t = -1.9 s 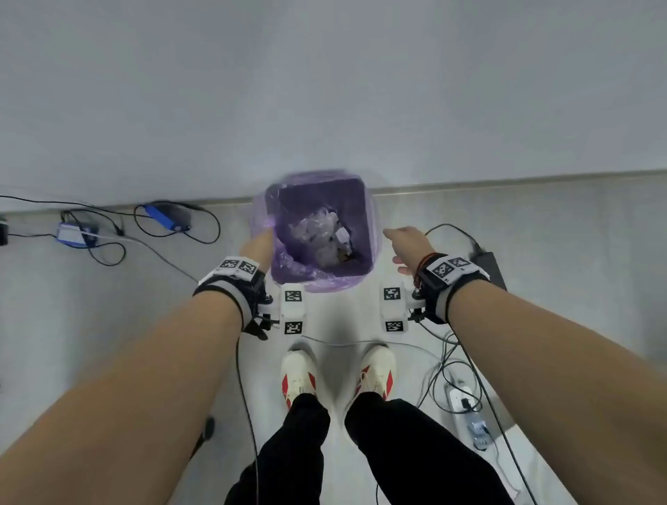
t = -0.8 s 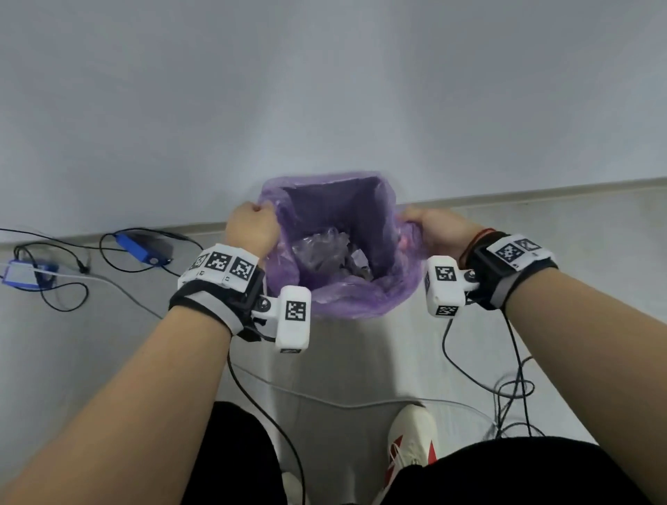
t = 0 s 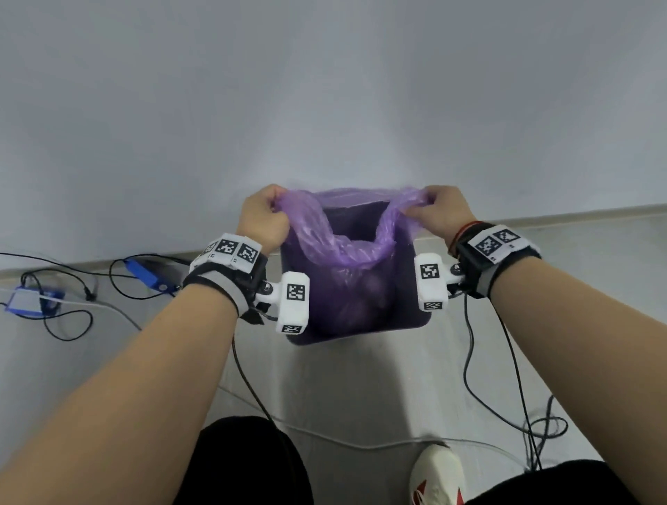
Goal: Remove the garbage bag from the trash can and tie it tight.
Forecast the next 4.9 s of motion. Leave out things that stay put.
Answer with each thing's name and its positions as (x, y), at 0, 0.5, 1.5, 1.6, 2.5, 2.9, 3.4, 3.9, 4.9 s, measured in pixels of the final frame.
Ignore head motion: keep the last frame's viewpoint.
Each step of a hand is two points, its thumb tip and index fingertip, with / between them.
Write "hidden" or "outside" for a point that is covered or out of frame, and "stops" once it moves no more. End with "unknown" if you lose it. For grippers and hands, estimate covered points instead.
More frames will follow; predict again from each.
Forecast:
purple garbage bag with trash: (346, 250) (349, 257) (358, 255) (363, 255) (363, 251) (363, 251) (360, 251) (362, 249) (366, 252)
left hand: (284, 221)/(298, 208) (276, 208)/(285, 195) (355, 209)/(343, 204) (350, 191)/(348, 198) (346, 193)/(343, 195) (323, 172)/(327, 202) (285, 177)/(296, 199) (320, 190)/(320, 196) (337, 229)/(310, 202)
right hand: (399, 211)/(411, 211) (384, 194)/(397, 201) (468, 259)/(463, 279) (445, 269)/(446, 268) (404, 194)/(403, 204) (376, 246)/(397, 198) (432, 188)/(424, 191) (398, 208)/(397, 205) (411, 184)/(403, 185)

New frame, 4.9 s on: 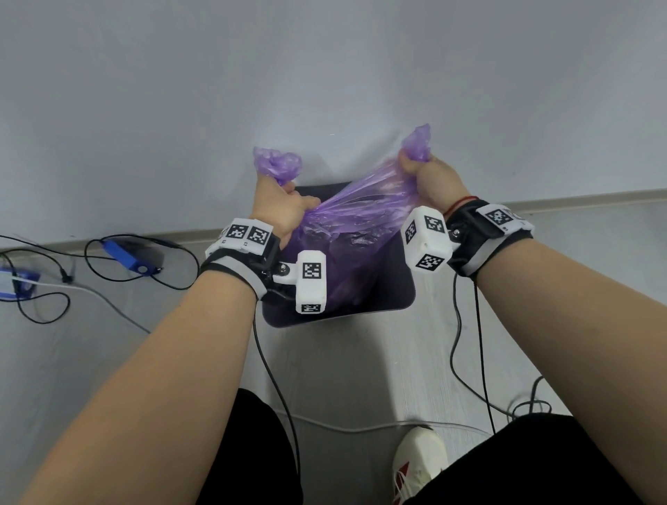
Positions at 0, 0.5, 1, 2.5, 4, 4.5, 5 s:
purple garbage bag with trash: (349, 231) (346, 251) (346, 250) (345, 257) (333, 252) (338, 259) (331, 255)
left hand: (318, 206)/(291, 177) (287, 157)/(294, 174) (372, 211)/(354, 222) (353, 231)/(349, 218) (277, 201)/(289, 196) (305, 187)/(310, 197) (289, 189)/(294, 199)
right hand: (397, 158)/(389, 159) (371, 167)/(362, 181) (332, 194)/(319, 187) (365, 216)/(360, 215) (397, 192)/(394, 206) (365, 165)/(374, 188) (378, 193)/(385, 216)

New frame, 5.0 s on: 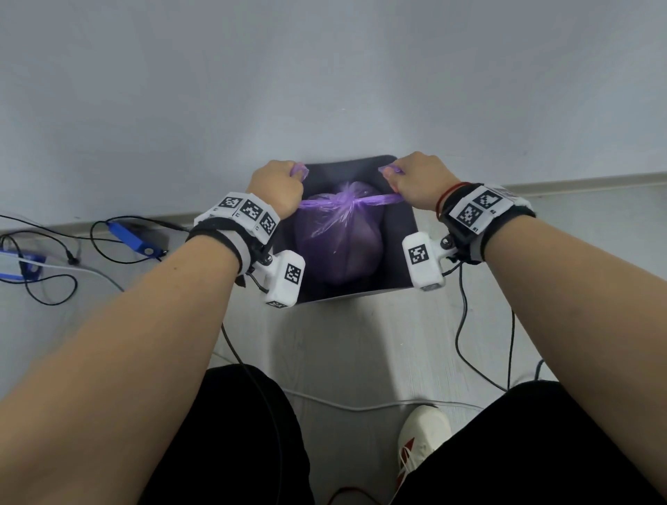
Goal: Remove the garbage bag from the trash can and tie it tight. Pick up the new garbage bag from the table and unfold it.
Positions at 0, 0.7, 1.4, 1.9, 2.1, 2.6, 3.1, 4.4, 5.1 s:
purple garbage bag with trash: (340, 234) (344, 211) (513, 90) (437, 202) (425, 202) (433, 241) stops
left hand: (298, 166)/(302, 177) (329, 127)/(332, 128) (415, 139)/(404, 152) (415, 242)/(400, 221) (406, 235)/(394, 218) (467, 189)/(458, 186) unknown
right hand: (387, 170)/(395, 194) (356, 175)/(357, 178) (575, 2)/(579, 23) (463, 191)/(463, 201) (438, 206)/(442, 212) (515, 181)/(518, 184) unknown

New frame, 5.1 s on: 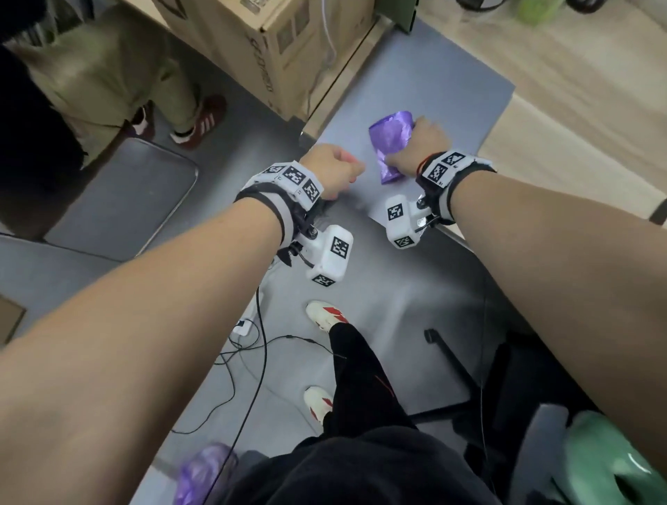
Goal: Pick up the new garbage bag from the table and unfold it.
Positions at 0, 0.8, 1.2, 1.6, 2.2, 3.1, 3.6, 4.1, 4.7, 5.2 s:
roll of purple garbage bags: (391, 144) (26, 352) outside outside outside outside outside outside outside outside
left hand: (363, 162)/(360, 166) (25, 353)/(16, 337) outside outside outside outside outside outside outside outside
right hand: (379, 158)/(415, 132) (33, 356)/(34, 351) outside outside outside outside outside outside outside outside

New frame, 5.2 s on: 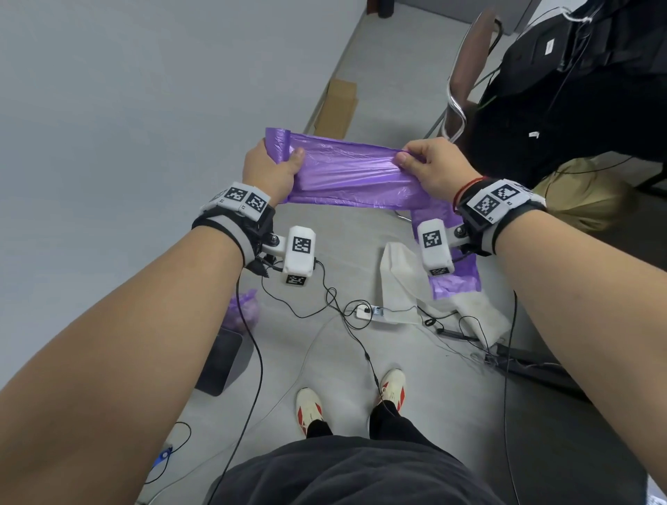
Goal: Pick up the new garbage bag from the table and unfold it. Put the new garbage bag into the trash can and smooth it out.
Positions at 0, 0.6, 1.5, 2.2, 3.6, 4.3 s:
roll of purple garbage bags: (277, 158) (246, 164) (304, 177) (212, 171) outside outside
new purple garbage bag: (412, 193) (416, 201) (409, 216) (468, 309) (600, 315) (611, 342)
left hand: (303, 148)/(294, 151) (273, 155)/(261, 164) (336, 174)/(330, 170) (240, 160)/(237, 171) (649, 307)/(614, 307) (617, 342)/(620, 339)
right hand: (396, 154)/(406, 171) (431, 171)/(444, 192) (378, 188)/(386, 199) (477, 190)/(489, 208) outside outside

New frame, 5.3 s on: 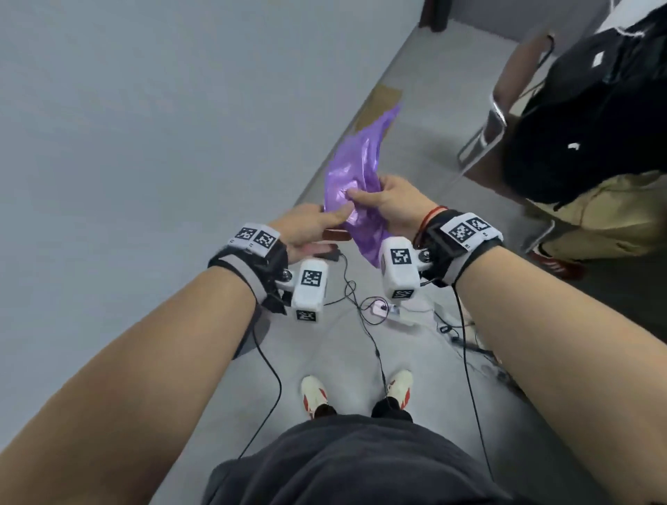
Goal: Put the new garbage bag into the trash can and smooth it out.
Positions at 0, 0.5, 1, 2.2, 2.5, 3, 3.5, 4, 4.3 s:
new purple garbage bag: (357, 185) (187, 251) (185, 284) (172, 232) (171, 220) (162, 213) (157, 207) (157, 234) (154, 231)
left hand: (359, 203)/(353, 218) (151, 195)/(165, 211) (167, 258)/(174, 263) (153, 210)/(153, 210) (139, 203)/(143, 207) (136, 198)/(138, 203) (122, 196)/(122, 197) (95, 184)/(102, 190) (82, 182)/(92, 191)
right hand: (349, 195)/(349, 196) (219, 277)/(223, 284) (172, 225)/(180, 244) (155, 199)/(156, 206) (150, 170)/(171, 192) (151, 191)/(164, 199) (163, 195)/(169, 198) (130, 191)/(152, 185) (206, 215)/(203, 219)

